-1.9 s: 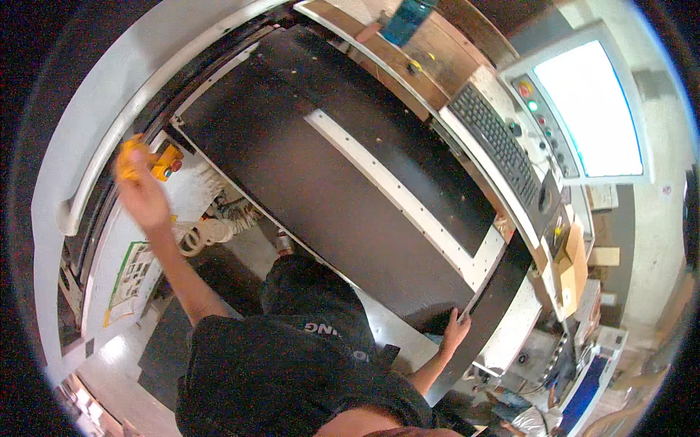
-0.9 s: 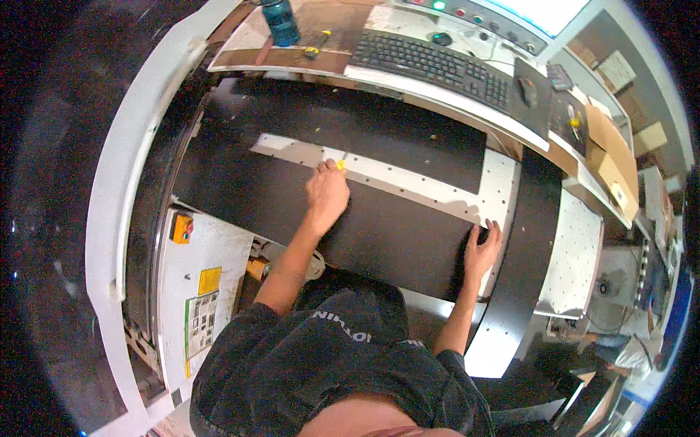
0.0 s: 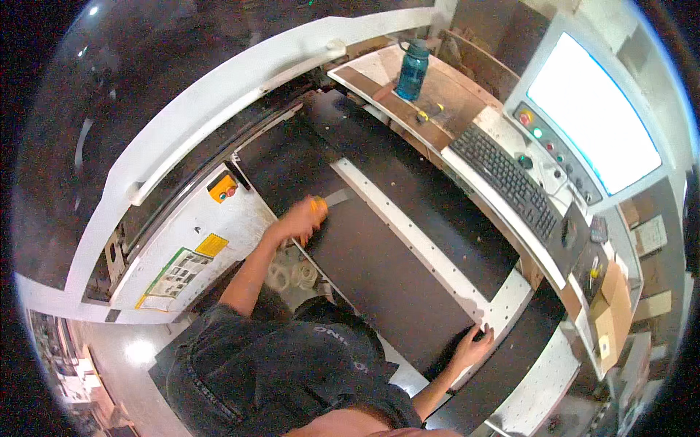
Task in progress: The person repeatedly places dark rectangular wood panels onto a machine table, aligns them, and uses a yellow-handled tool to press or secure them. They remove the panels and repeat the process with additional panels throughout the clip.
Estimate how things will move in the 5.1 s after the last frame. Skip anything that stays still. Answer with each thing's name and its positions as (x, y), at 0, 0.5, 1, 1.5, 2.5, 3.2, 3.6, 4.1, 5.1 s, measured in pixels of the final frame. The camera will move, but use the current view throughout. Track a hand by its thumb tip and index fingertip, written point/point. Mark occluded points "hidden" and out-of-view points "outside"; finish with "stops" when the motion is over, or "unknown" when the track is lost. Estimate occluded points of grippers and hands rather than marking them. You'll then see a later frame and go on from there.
yellow-handled air blow gun: (318, 206) (167, 168) (154, 175) (162, 176) stops
dark wood panel with drilled holes: (413, 186) (413, 186) (413, 175) (422, 212) outside (472, 407) (484, 395) (498, 383) (504, 370)
plain dark wood panel: (359, 251) (359, 251) (359, 251) (359, 251) (359, 251) (359, 251) (359, 251) (359, 251) (372, 243)
left hand: (321, 213)/(316, 218) (174, 167)/(168, 174) (163, 179)/(154, 181) (310, 240)/(312, 230) (429, 408)/(421, 407) (370, 403)/(383, 405) (351, 358)/(365, 359) (349, 340)/(361, 339) (343, 322)/(352, 324)
right hand: (478, 326)/(489, 327) (486, 319)/(498, 320) (501, 253)/(518, 261) (507, 287)/(510, 281) unknown

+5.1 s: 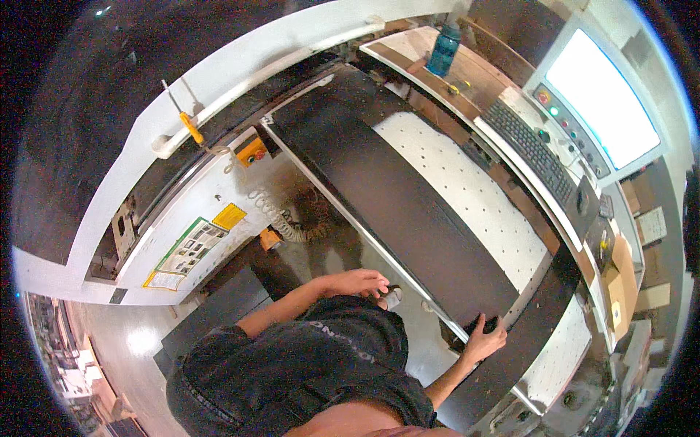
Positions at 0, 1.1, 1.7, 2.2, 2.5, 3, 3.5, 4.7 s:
plain dark wood panel: (399, 208) (369, 204) (378, 219) (363, 214) (371, 207) (374, 200) (384, 204) (395, 187)
left hand: (383, 281)/(388, 285) (359, 266)/(368, 275) (350, 267)/(357, 274) (366, 273)/(364, 281) (358, 252)/(352, 261) (415, 307)/(396, 309) (422, 290)/(414, 296) (391, 226)/(396, 232)
right hand: (484, 318)/(502, 320) (435, 305)/(443, 289) (442, 270)/(458, 249) (432, 277)/(448, 250) (423, 288)/(441, 247) (446, 322)/(455, 288) (462, 331)/(476, 309) (515, 383)/(514, 381)

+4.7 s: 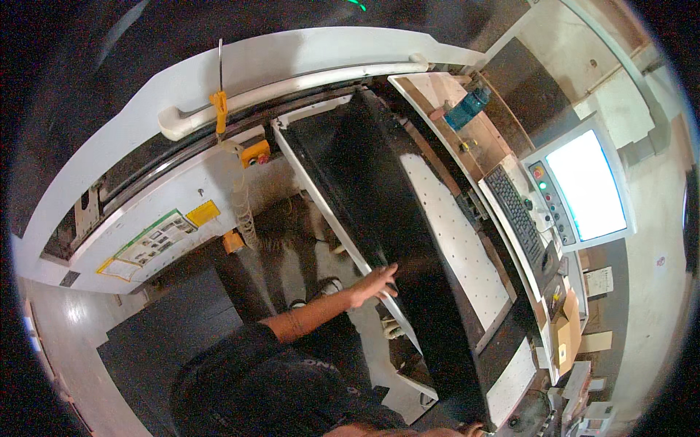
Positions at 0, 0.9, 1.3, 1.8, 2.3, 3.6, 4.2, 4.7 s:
plain dark wood panel: (405, 229) (397, 188) (408, 188) (416, 173) (422, 173) (415, 175) (416, 173) (398, 134)
left hand: (395, 264)/(387, 267) (365, 185)/(356, 183) (380, 196)/(379, 196) (374, 164)/(357, 137) (379, 159)/(357, 129) (361, 123)/(343, 109) (363, 134)/(345, 116) (354, 116)/(347, 110)
right hand: (482, 404)/(479, 403) (464, 295)/(458, 306) (482, 269)/(479, 270) (450, 287)/(466, 281) (454, 281)/(471, 273) (464, 258)/(465, 254) (447, 266)/(463, 254) (465, 261)/(464, 264)

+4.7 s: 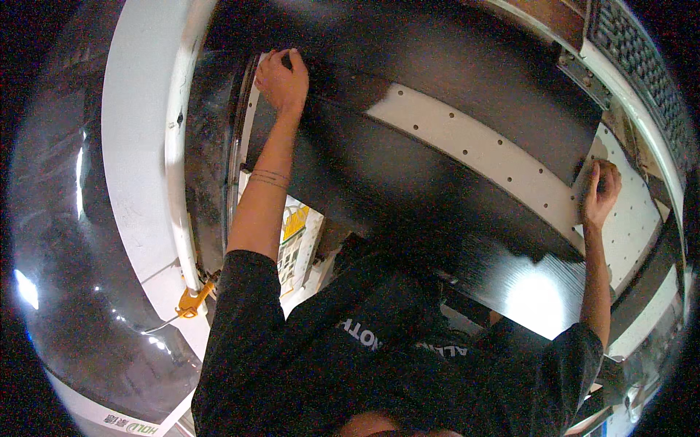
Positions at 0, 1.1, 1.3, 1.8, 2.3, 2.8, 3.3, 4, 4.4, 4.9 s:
yellow-handled air blow gun: (194, 300) (194, 300) (194, 300) (194, 300) (194, 300) (194, 300) (194, 300) (194, 300) (185, 261) (319, 296)
left hand: (295, 52)/(284, 52) (177, 222)/(158, 218) (205, 185)/(176, 186) (197, 192)/(169, 188) (204, 192)/(175, 186) (200, 185)/(168, 183) (213, 186)/(169, 188) (226, 240)/(201, 241) (189, 259)/(186, 260) (328, 303)/(332, 286)
right hand: (597, 166)/(597, 167) (587, 146)/(588, 159) (591, 146)/(593, 145) (587, 187)/(587, 185) (597, 201)/(598, 191) (588, 245)/(595, 238) (578, 239)/(582, 234) (557, 248)/(563, 246) (556, 247)/(560, 244) (588, 295)/(595, 289)

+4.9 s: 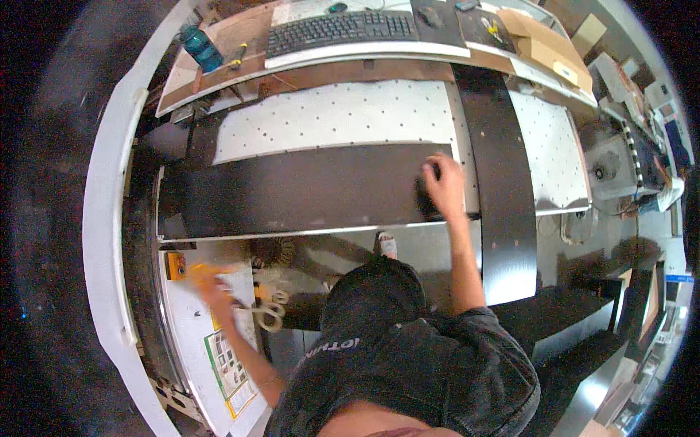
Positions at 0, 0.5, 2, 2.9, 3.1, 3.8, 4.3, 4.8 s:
yellow-handled air blow gun: (200, 273) (180, 321) (123, 314) hidden hidden hidden hidden hidden
dark wood panel with drilled holes: (501, 175) (501, 175) (503, 184) (518, 217) (530, 232) (511, 290) (499, 290) (554, 326)
left hand: (208, 279)/(212, 271) (190, 314)/(185, 306) (122, 311)/(116, 313) (469, 252)/(479, 244) (492, 244)/(500, 233) (474, 131)/(455, 108) (486, 91)/(453, 79) (569, 152)/(554, 146)
right hand: (425, 167)/(430, 161) (505, 192)/(510, 186) (504, 279)/(498, 281) (511, 272)/(503, 273) (523, 284)/(515, 284) (514, 370)/(503, 368) (511, 367)/(497, 371) outside

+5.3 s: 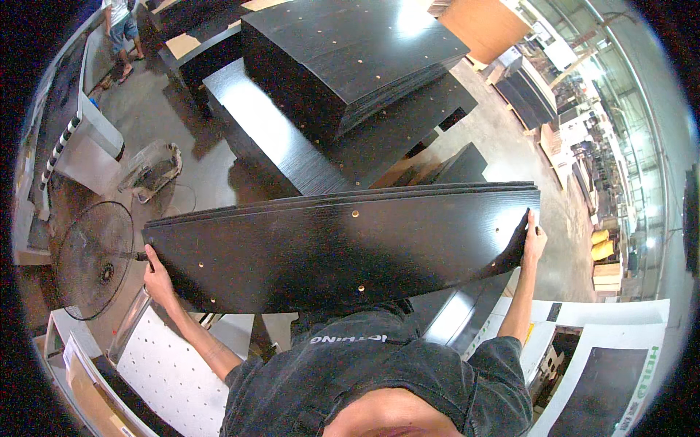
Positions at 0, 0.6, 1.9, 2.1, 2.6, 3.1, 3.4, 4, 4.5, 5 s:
dark wood panel with drilled holes: (350, 249) (371, 205) (420, 134) (406, 159) (405, 145) (405, 145) (408, 139) (416, 146) (420, 149) (422, 148)
left hand: (147, 246)/(154, 262) (174, 218)/(177, 239) (318, 208)/(312, 230) (327, 200)/(312, 216) (322, 212)/(303, 222) (296, 215)/(286, 216) (288, 204)/(276, 204) (283, 216)/(273, 217) stops
right hand: (530, 213)/(524, 230) (511, 176)/(510, 193) (473, 93)/(476, 102) (475, 105)/(486, 107) (455, 121)/(456, 128) (453, 118)/(457, 124) (452, 103)/(461, 102) (458, 103)/(461, 107) stops

